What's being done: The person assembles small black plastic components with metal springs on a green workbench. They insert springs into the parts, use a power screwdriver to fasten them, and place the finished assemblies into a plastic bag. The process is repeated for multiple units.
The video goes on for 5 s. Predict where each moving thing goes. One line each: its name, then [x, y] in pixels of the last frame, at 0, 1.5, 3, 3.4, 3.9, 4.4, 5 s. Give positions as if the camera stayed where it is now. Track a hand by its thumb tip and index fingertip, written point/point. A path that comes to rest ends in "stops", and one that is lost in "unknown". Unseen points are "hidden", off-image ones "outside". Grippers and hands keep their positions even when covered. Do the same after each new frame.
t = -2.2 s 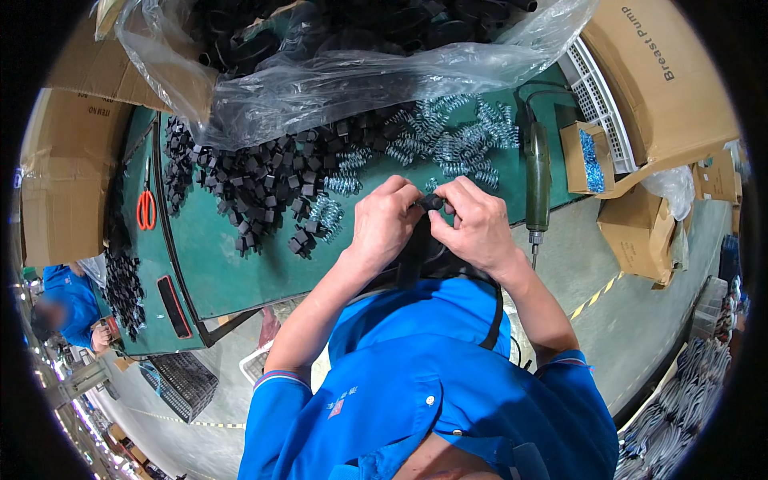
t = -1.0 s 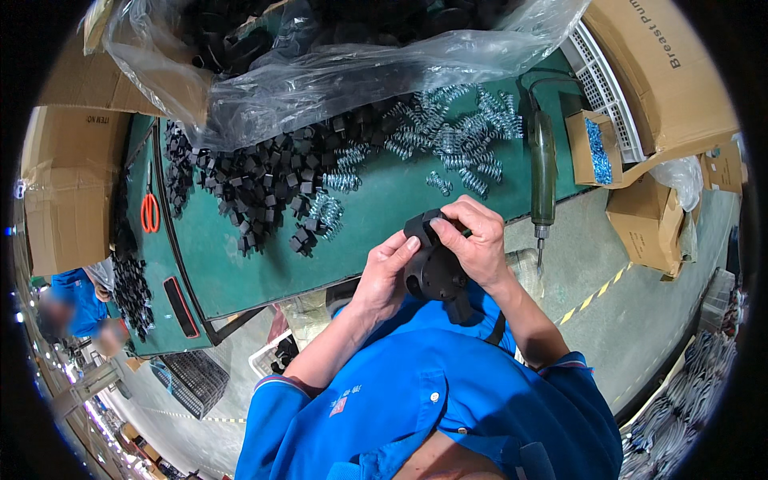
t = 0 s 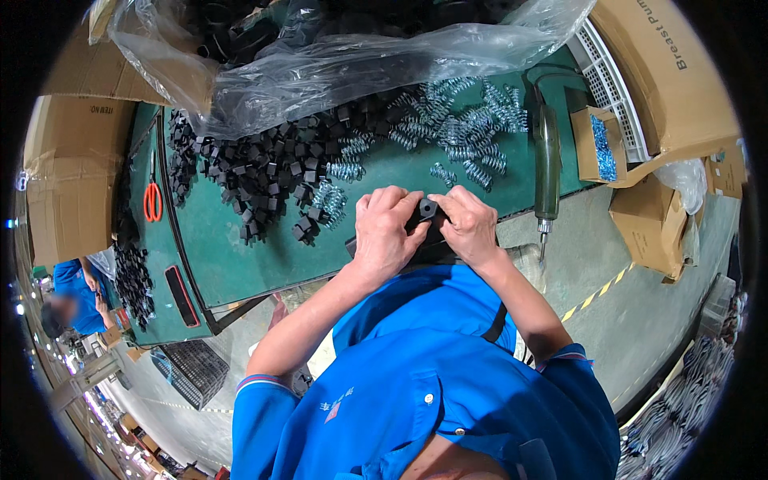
black round plastic housing: [408, 235] [390, 231] [397, 222] [331, 262] hidden hidden hidden
small black plastic cap: [427, 209] [438, 207] [435, 200] [339, 240] hidden hidden hidden
small blue screw: hidden hidden hidden hidden hidden [604, 229] [553, 259]
left hand: [422, 228]/[420, 197] [431, 223]/[431, 194] [431, 218]/[425, 202] [341, 260]/[325, 230] [278, 319]/[269, 311] [246, 59]/[239, 62] [347, 230]/[343, 186]
right hand: [440, 214]/[435, 200] [490, 156]/[500, 102] [536, 176]/[567, 154] [597, 135]/[607, 138] [602, 140]/[606, 143] [594, 237]/[595, 228] [539, 266]/[545, 274]

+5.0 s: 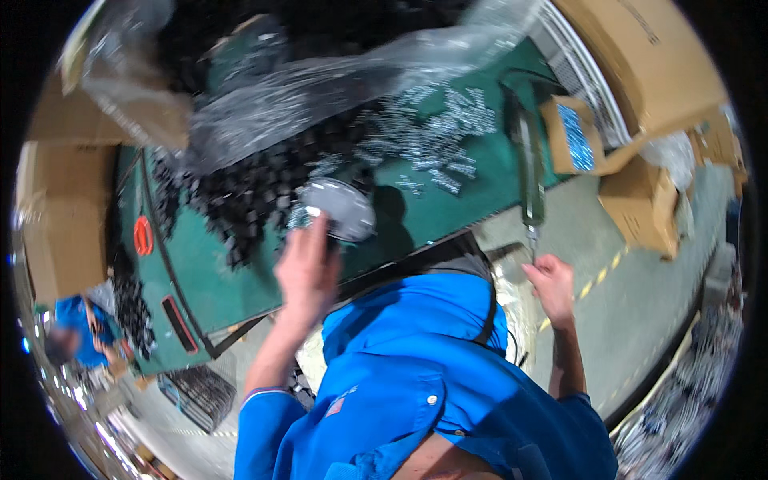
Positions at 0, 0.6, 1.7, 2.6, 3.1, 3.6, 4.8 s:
black round plastic housing: [337, 211] [376, 230] [374, 227] [390, 226] [391, 229] [399, 229] [412, 256]
small black plastic cap: hidden hidden hidden [418, 174] [412, 178] [398, 184] [406, 220]
metal coil spring: hidden hidden [338, 185] [394, 190] [388, 191] hidden hidden
left hand: [326, 249]/[317, 207] [371, 257]/[360, 226] [340, 194]/[331, 185] [393, 199]/[387, 185] [388, 198]/[382, 189] [386, 200]/[382, 190] [389, 250]/[401, 234]
right hand: [523, 266]/[530, 273] [532, 267]/[544, 271] [357, 172]/[351, 158] [424, 191]/[412, 162] [412, 196]/[410, 163] [397, 197]/[400, 175] [406, 232]/[413, 213]

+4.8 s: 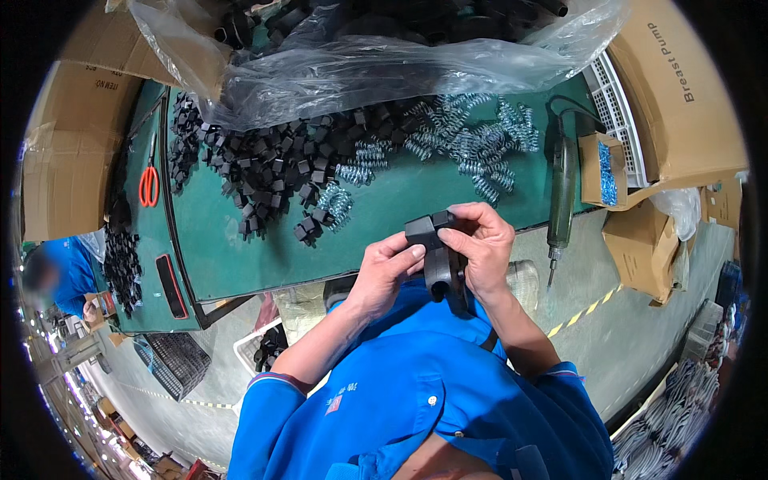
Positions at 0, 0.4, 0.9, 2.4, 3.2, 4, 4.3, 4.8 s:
green electric screwdriver: [562, 192] [562, 192] [562, 192] [575, 164] [553, 168] [553, 177] [551, 181] [526, 186]
black round plastic housing: [437, 256] [421, 260] [419, 234] [397, 226] [396, 226] [398, 226] [399, 226] [399, 232]
small black plastic cap: [442, 220] [442, 227] [431, 206] [443, 206] [445, 208] [445, 208] [445, 208] hidden
small blue screw: [550, 282] [550, 282] [550, 282] [451, 223] hidden hidden hidden hidden
left hand: [418, 246]/[431, 233] [415, 242]/[429, 223] [427, 225]/[424, 192] [431, 223]/[432, 194] stops
right hand: [439, 231]/[449, 213] [437, 244]/[446, 227] [448, 215]/[440, 198] [494, 173]/[526, 110] [480, 179]/[513, 118] [479, 183]/[516, 122] [474, 186]/[504, 126] [450, 217]/[447, 148]

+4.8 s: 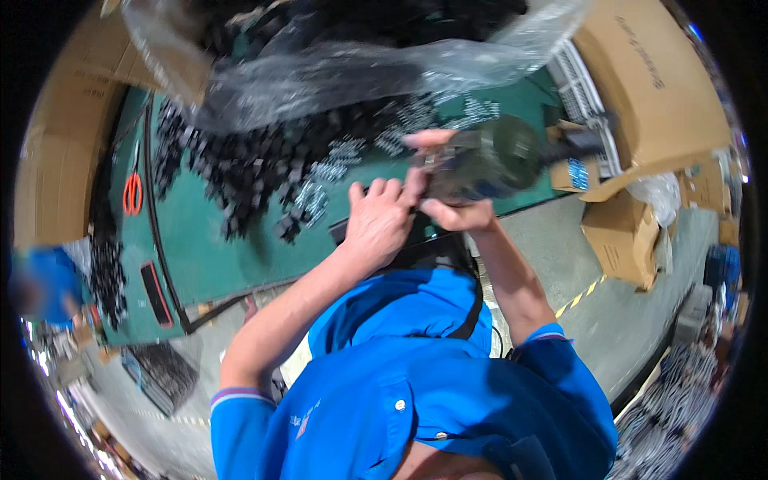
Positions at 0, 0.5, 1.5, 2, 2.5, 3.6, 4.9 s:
green electric screwdriver: [486, 161] [523, 137] [529, 147] stops
black round plastic housing: [374, 228] [346, 249] hidden hidden hidden hidden hidden
black round plastic housing: hidden hidden hidden [383, 151] [384, 222] [384, 222] [394, 220]
small blue screw: hidden hidden hidden [587, 189] [526, 240] [525, 237] [524, 233]
left hand: [405, 216]/[407, 192] [348, 245]/[349, 211] [410, 38]/[387, 27] [383, 173]/[392, 162] [362, 238]/[343, 247] [381, 179]/[379, 166] [386, 217]/[384, 204]
right hand: [419, 200]/[411, 136] [514, 157]/[536, 142] [568, 170]/[573, 172] [590, 188]/[591, 187] [528, 246]/[533, 239] [525, 243]/[528, 237] [426, 210]/[422, 181]

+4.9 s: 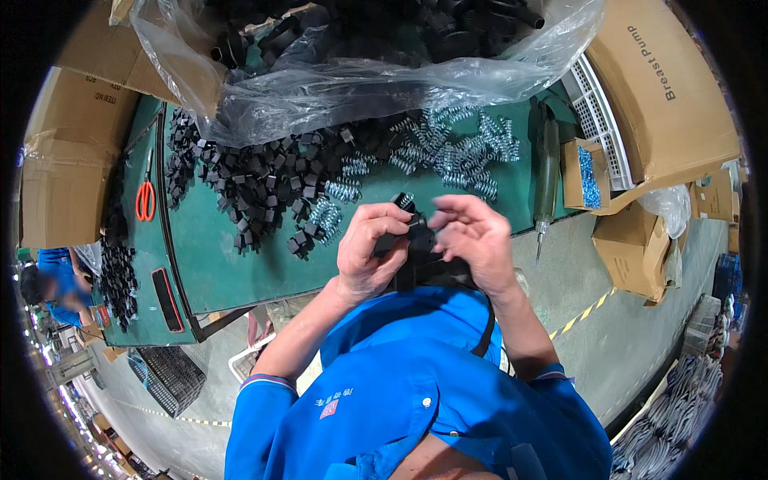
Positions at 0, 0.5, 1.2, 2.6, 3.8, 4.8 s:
green electric screwdriver: [547, 169] [547, 169] [547, 169] [547, 169] [547, 169] [573, 175]
black round plastic housing: [410, 242] [402, 253] [409, 241] [411, 274] [380, 241] [380, 233]
small black plastic cap: [418, 223] [409, 230] [432, 190] [420, 232] [427, 225] [428, 226]
small blue screw: [538, 256] [538, 256] [538, 256] [538, 256] [538, 256] [456, 242]
left hand: [402, 238]/[401, 227] [413, 243]/[395, 226] [399, 224]/[381, 192] [394, 244]/[415, 229] [416, 241]/[410, 217] [418, 242]/[419, 208]
right hand: [442, 234]/[439, 204] [407, 244]/[412, 219] [435, 199]/[437, 180] [415, 243]/[420, 225] [466, 219]/[467, 205] [540, 182]/[553, 126]

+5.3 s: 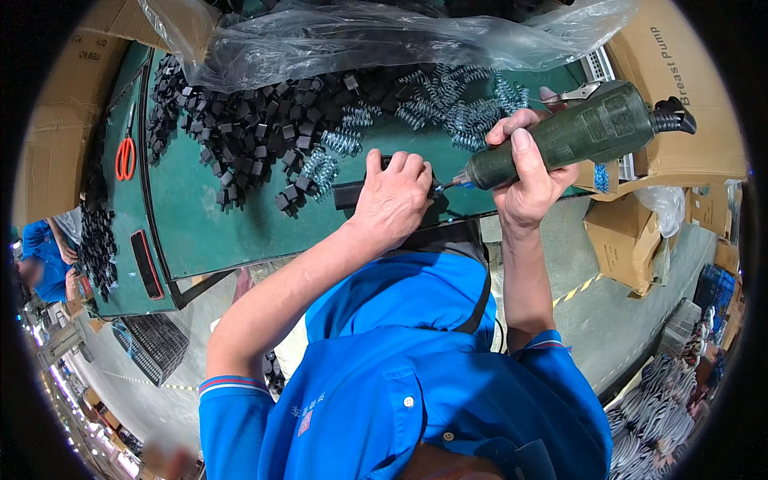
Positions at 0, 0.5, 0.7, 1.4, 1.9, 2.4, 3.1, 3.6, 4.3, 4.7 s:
green electric screwdriver: [564, 136] [559, 143] [552, 178] [612, 149] [561, 148] stops
black round plastic housing: [378, 194] [380, 194] [381, 193] [382, 193] [297, 280] hidden hidden hidden hidden hidden
black round plastic housing: hidden hidden hidden hidden hidden hidden outside [357, 178] [392, 176] [392, 176]
small blue screw: hidden hidden hidden hidden hidden hidden hidden hidden [550, 249] [546, 232]
left hand: [423, 205]/[426, 169] [426, 204]/[427, 169] [425, 200]/[425, 173] [424, 203]/[424, 176] [311, 282]/[299, 259] [242, 318]/[231, 315] [280, 9]/[261, 8] [307, 170]/[327, 147] [343, 121]/[344, 110] [350, 124]/[347, 113]
right hand: [517, 134]/[539, 90] [498, 144]/[528, 95] [462, 167]/[503, 116] [553, 151]/[560, 110] [594, 147]/[599, 143] [593, 158]/[597, 160] [592, 169]/[595, 169] [596, 159]/[596, 161] [546, 247]/[555, 241] [543, 236]/[552, 228]

